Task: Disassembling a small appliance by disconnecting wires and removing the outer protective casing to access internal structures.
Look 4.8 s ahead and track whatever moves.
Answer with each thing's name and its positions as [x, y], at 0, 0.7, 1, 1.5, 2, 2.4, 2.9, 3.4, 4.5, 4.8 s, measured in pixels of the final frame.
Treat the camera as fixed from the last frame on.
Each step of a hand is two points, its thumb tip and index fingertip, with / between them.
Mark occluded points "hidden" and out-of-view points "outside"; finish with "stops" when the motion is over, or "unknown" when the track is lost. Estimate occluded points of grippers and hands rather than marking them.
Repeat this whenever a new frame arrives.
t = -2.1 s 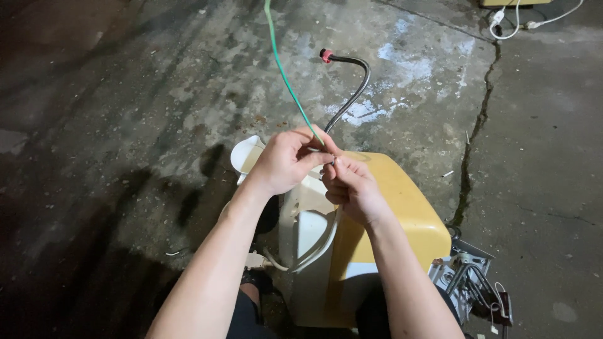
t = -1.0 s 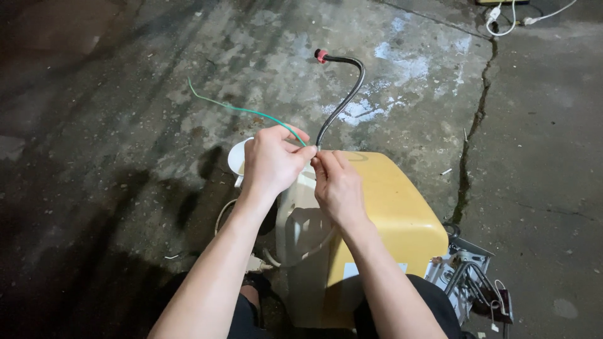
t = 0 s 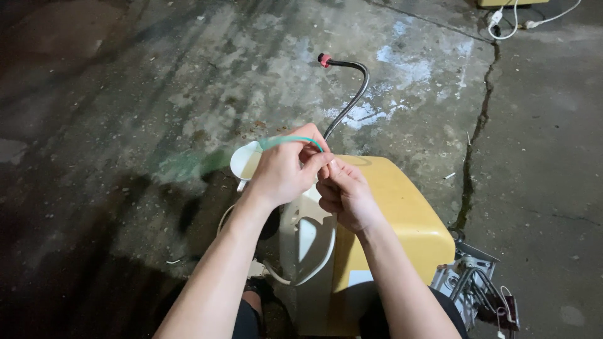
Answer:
yellow and white water heater: [382, 237] [382, 237] [382, 237] [382, 237] [382, 237] [382, 237] [382, 237] [382, 237] [382, 237] [368, 233]
white power cord with green wire end: [322, 256] [315, 254] [301, 247] [221, 237] [218, 235] [221, 230] [225, 223] [225, 225] [250, 214] [257, 214]
left hand: [327, 154]/[328, 157] [320, 146]/[315, 149] [273, 108]/[286, 101] [221, 173]/[233, 171] [204, 188]/[214, 184] [214, 182]/[226, 181] [230, 188]/[235, 175] [220, 192]/[232, 182] [271, 190]/[280, 189] [277, 191]/[285, 188]
right hand: [331, 159]/[327, 176] [324, 161]/[320, 148] [320, 175]/[319, 151] [315, 190]/[318, 175] [312, 196]/[310, 187] [278, 193]/[273, 188] [279, 184]/[272, 177] [278, 185]/[274, 181] [436, 179]/[438, 172] [463, 217]/[448, 220]

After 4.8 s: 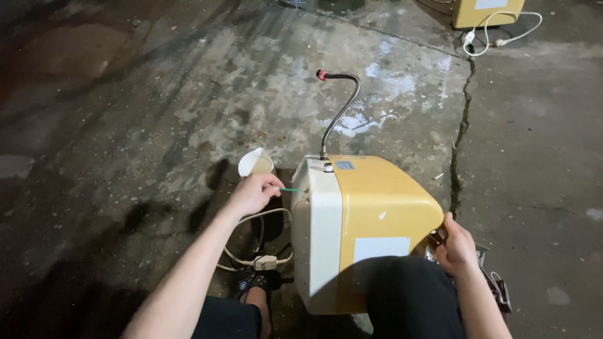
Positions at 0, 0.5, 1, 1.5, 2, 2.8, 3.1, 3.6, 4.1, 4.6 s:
yellow and white water heater: [363, 228] [359, 228] [360, 227] [360, 227] [359, 231] [359, 231] [357, 229] [355, 234] [358, 240] [359, 219]
white power cord with green wire end: [259, 216] [261, 214] [251, 262] [252, 262] [252, 263] [251, 261] [249, 261] [255, 265] [261, 266] [276, 238]
left hand: [277, 193]/[284, 191] [276, 193]/[284, 194] [290, 195]/[297, 193] [288, 195]/[296, 192] [289, 196]/[299, 196] [293, 195]/[292, 194] [290, 190]/[291, 195] [289, 198]/[291, 198] [286, 191]/[278, 195] [281, 192]/[270, 190]
right hand: [447, 211]/[435, 214] [438, 232]/[432, 226] [435, 234]/[428, 220] [442, 229]/[431, 221] [367, 189]/[366, 176] [293, 201]/[303, 191] [294, 200]/[301, 189] [292, 201]/[301, 194] [311, 180]/[314, 179] [460, 264]/[464, 263]

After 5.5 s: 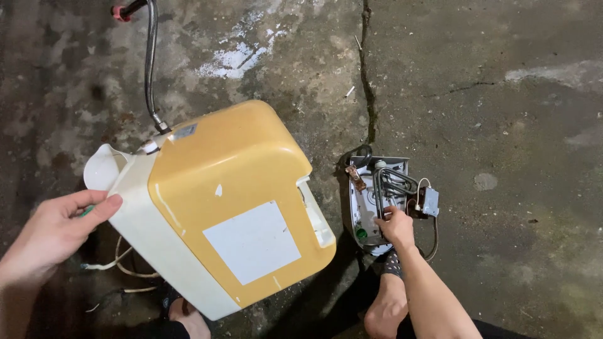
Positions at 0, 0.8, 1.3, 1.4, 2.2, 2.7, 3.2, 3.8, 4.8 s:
yellow and white water heater: [226, 207] [200, 215] [162, 233] [163, 235] [214, 222] [272, 189] [274, 187] [251, 186] [237, 179]
white power cord with green wire end: [124, 266] [88, 271] [105, 272] [108, 272] [131, 274] stops
left hand: [113, 204]/[117, 208] [78, 213]/[86, 209] [39, 267]/[54, 264] [39, 253]/[68, 270] [127, 206]/[134, 210] [205, 204]/[210, 203] [252, 162]/[260, 162] [194, 139]/[207, 128] [194, 141]/[198, 133]
right hand: [377, 221]/[386, 211] [241, 247]/[271, 178] [176, 318]/[203, 227] [158, 337]/[191, 240] [261, 222]/[279, 177] [330, 189]/[341, 161] [268, 210]/[284, 127] [210, 184]/[208, 117] [198, 177]/[212, 117]

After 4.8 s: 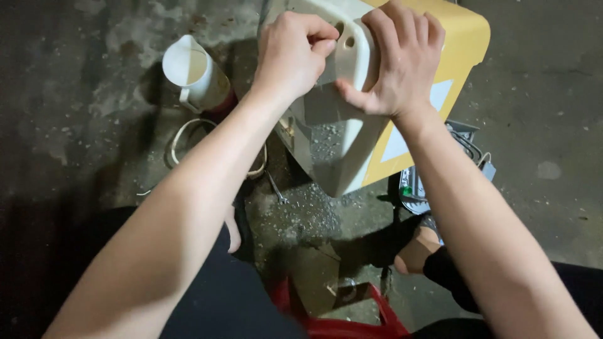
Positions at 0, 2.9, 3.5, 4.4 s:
yellow and white water heater: [372, 89] [373, 178] [315, 165] [277, 143]
left hand: [325, 44]/[333, 35] [317, 257]/[314, 256] [244, 206]/[240, 216] [191, 184]/[193, 171]
right hand: [328, 80]/[364, 15] [378, 81]/[390, 70] [375, 121]/[400, 112] [377, 181]/[376, 170]

